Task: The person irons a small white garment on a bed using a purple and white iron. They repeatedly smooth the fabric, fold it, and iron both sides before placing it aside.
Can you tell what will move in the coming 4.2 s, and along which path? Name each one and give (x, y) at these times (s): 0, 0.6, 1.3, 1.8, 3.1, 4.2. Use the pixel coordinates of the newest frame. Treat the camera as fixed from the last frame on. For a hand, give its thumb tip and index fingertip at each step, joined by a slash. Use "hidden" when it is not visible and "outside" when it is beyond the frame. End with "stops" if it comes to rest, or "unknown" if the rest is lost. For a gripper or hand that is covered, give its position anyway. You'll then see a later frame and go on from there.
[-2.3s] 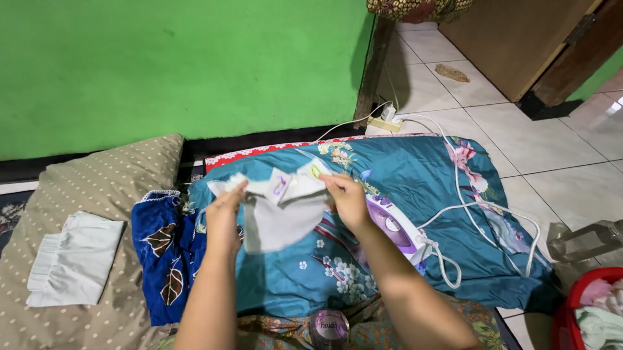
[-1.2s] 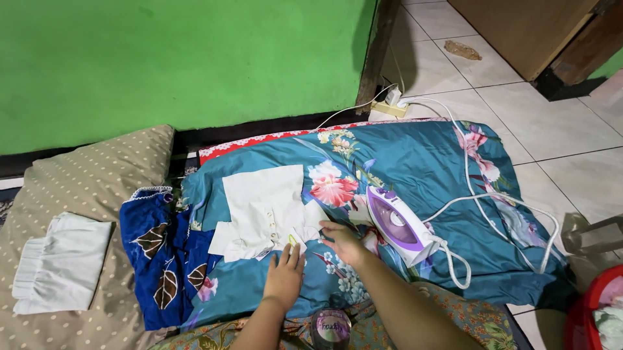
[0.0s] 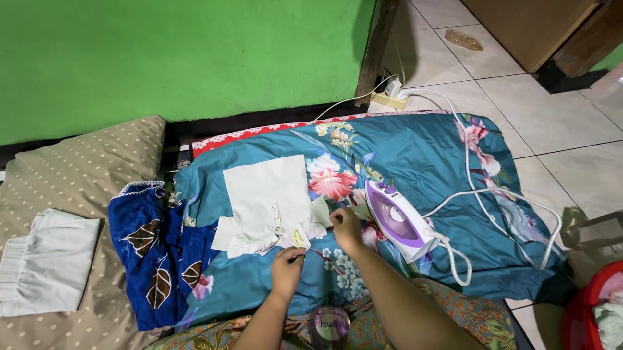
purple and white iron: (399, 221) (399, 221) (399, 221) (392, 220) (347, 272) (345, 256)
left hand: (300, 257)/(305, 250) (292, 251)/(299, 253) (297, 253)/(303, 252) (297, 250)/(300, 250) (288, 251)/(296, 249) (290, 253)/(296, 250)
right hand: (334, 217)/(331, 218) (346, 228)/(333, 217) (320, 260)/(309, 244) (394, 205)/(404, 200) (344, 261)/(328, 243) (346, 239)/(336, 221)

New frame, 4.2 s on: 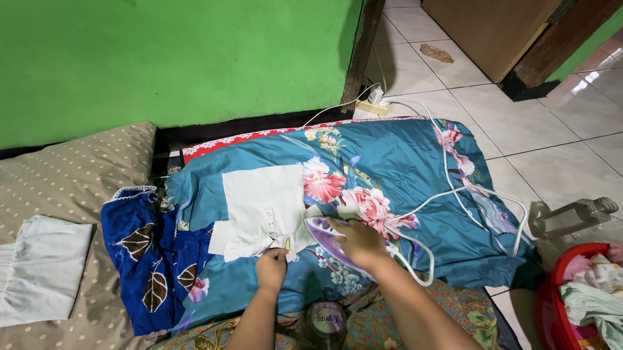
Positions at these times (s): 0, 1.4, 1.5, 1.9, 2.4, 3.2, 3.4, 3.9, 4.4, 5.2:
small white shirt: (267, 212) (265, 212) (265, 212) (266, 211) (266, 210) (297, 198) (282, 208) (286, 222) (287, 223) (290, 225)
purple and white iron: (341, 245) (341, 242) (341, 237) (368, 225) (379, 224) stops
left hand: (282, 254)/(288, 251) (284, 253)/(288, 251) (284, 254)/(288, 252) (273, 251)/(283, 262) (234, 249)/(235, 241) (269, 233)/(260, 248) (250, 240)/(251, 235) (247, 259)/(246, 257) (252, 257)/(252, 257) (254, 242)/(242, 240)
right hand: (338, 235)/(327, 219) (338, 232)/(328, 217) (337, 227)/(329, 212) (368, 208)/(364, 192) (313, 276)/(291, 266) (320, 146)/(313, 134) (276, 166)/(260, 158) (313, 271)/(314, 249) (344, 241)/(337, 248) (318, 280)/(303, 251)

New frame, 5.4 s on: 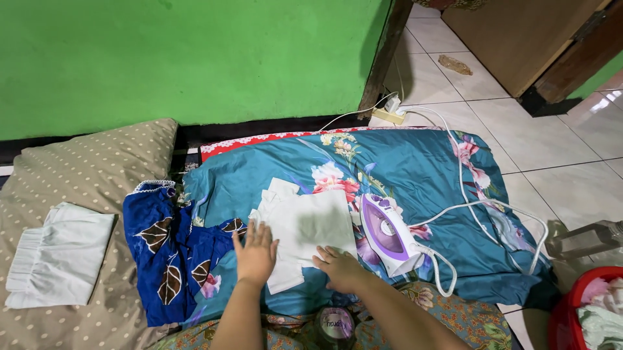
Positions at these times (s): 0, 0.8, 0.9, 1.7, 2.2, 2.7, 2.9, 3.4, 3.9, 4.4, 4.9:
purple and white iron: (388, 233) (388, 233) (388, 233) (388, 233) (388, 233) (388, 233) (388, 233) (388, 233) (386, 230) (300, 232) (285, 224)
clear spray bottle with purple label: (335, 331) (333, 334) outside (368, 326) (375, 343) (375, 349) (360, 340) (342, 330) stops
left hand: (277, 241)/(268, 226) (275, 256)/(262, 240) (276, 266)/(265, 247) (245, 295)/(249, 280) (236, 294)/(242, 280) (234, 293)/(239, 278) (233, 288)/(238, 275) (246, 278)/(250, 271) (248, 266)/(249, 261) (249, 245)/(250, 253) (250, 253)/(252, 257)
right hand: (328, 287)/(314, 257) outside/(305, 349) outside (372, 278)/(366, 275) (359, 295)/(362, 294) (365, 309)/(362, 313) (352, 324)/(350, 282) (374, 254)/(369, 215) (380, 215)/(395, 211) (294, 236)/(297, 218) (273, 218)/(277, 202)

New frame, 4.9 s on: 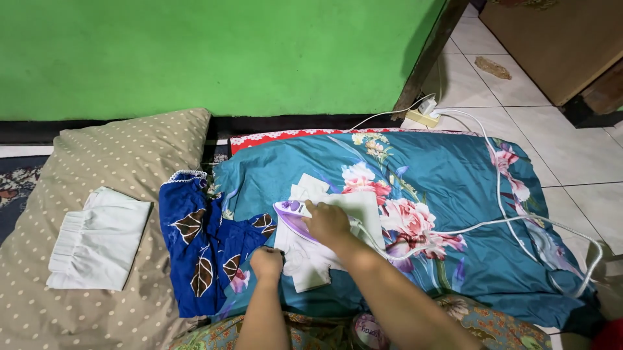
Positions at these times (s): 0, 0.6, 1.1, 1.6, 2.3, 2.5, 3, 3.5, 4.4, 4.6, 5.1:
purple and white iron: (313, 225) (325, 236) (339, 245) (359, 243) (335, 240) (361, 233) (385, 234) (334, 249) (343, 256) (349, 262) (330, 247)
right hand: (302, 217)/(307, 201) (320, 234)/(318, 215) (336, 240)/(336, 223) (355, 235)/(364, 225) (327, 232)/(333, 213) (355, 224)/(359, 205) (382, 224)/(392, 209) (330, 246)/(334, 232) (327, 261)/(344, 245) (339, 266)/(354, 249) (324, 256)/(336, 236)

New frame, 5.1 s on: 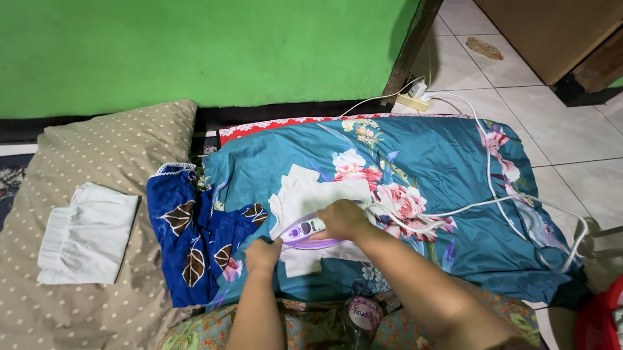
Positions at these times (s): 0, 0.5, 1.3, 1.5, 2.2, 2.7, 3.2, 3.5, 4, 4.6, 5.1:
purple and white iron: (319, 230) (321, 230) (326, 231) (326, 233) (317, 210) (314, 206) (319, 207) (312, 206) (341, 206) (384, 211) (358, 244)
left hand: (276, 241)/(269, 247) (273, 255)/(268, 260) (276, 240)/(269, 243) (270, 244)/(271, 248) (268, 243)/(270, 252) (268, 243)/(271, 253) (268, 242)/(271, 253) (272, 245)/(271, 249) (273, 244)/(270, 247) (273, 244)/(273, 245) (282, 243)/(274, 249)
right hand: (313, 240)/(325, 220) (310, 239)/(326, 221) (317, 241)/(333, 221) (318, 242)/(335, 222) (305, 203)/(325, 200) (305, 199)/(319, 198) (308, 204)/(328, 198) (297, 203)/(316, 198) (327, 198)/(349, 199) (374, 195)/(395, 204) (343, 238)/(364, 237)

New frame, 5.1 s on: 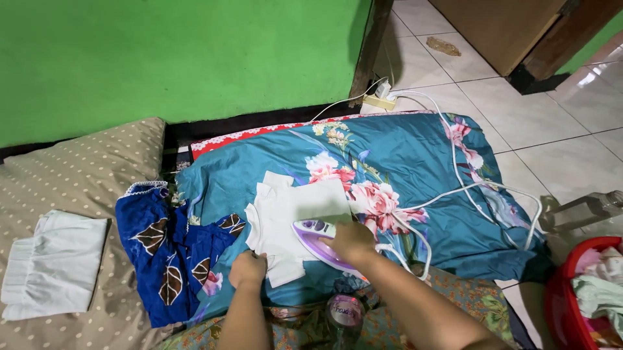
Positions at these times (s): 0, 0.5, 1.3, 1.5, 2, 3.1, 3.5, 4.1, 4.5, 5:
purple and white iron: (334, 247) (369, 234) (371, 231) (354, 226) (356, 229) (367, 253) (352, 253) (380, 234) (359, 220) (349, 204)
left hand: (263, 254)/(255, 260) (261, 259)/(248, 259) (298, 288)/(282, 271) (304, 282)/(284, 279) (285, 288)/(284, 277) (281, 291)/(284, 286) (284, 288)/(284, 289) stops
right hand: (318, 242)/(340, 239) (354, 226)/(374, 221) (369, 223)/(371, 208) (347, 222)/(351, 199) (350, 225)/(352, 204) (373, 252)/(355, 233) (354, 253)/(339, 237) (384, 232)/(374, 218) (355, 212)/(355, 193) (345, 193)/(349, 176)

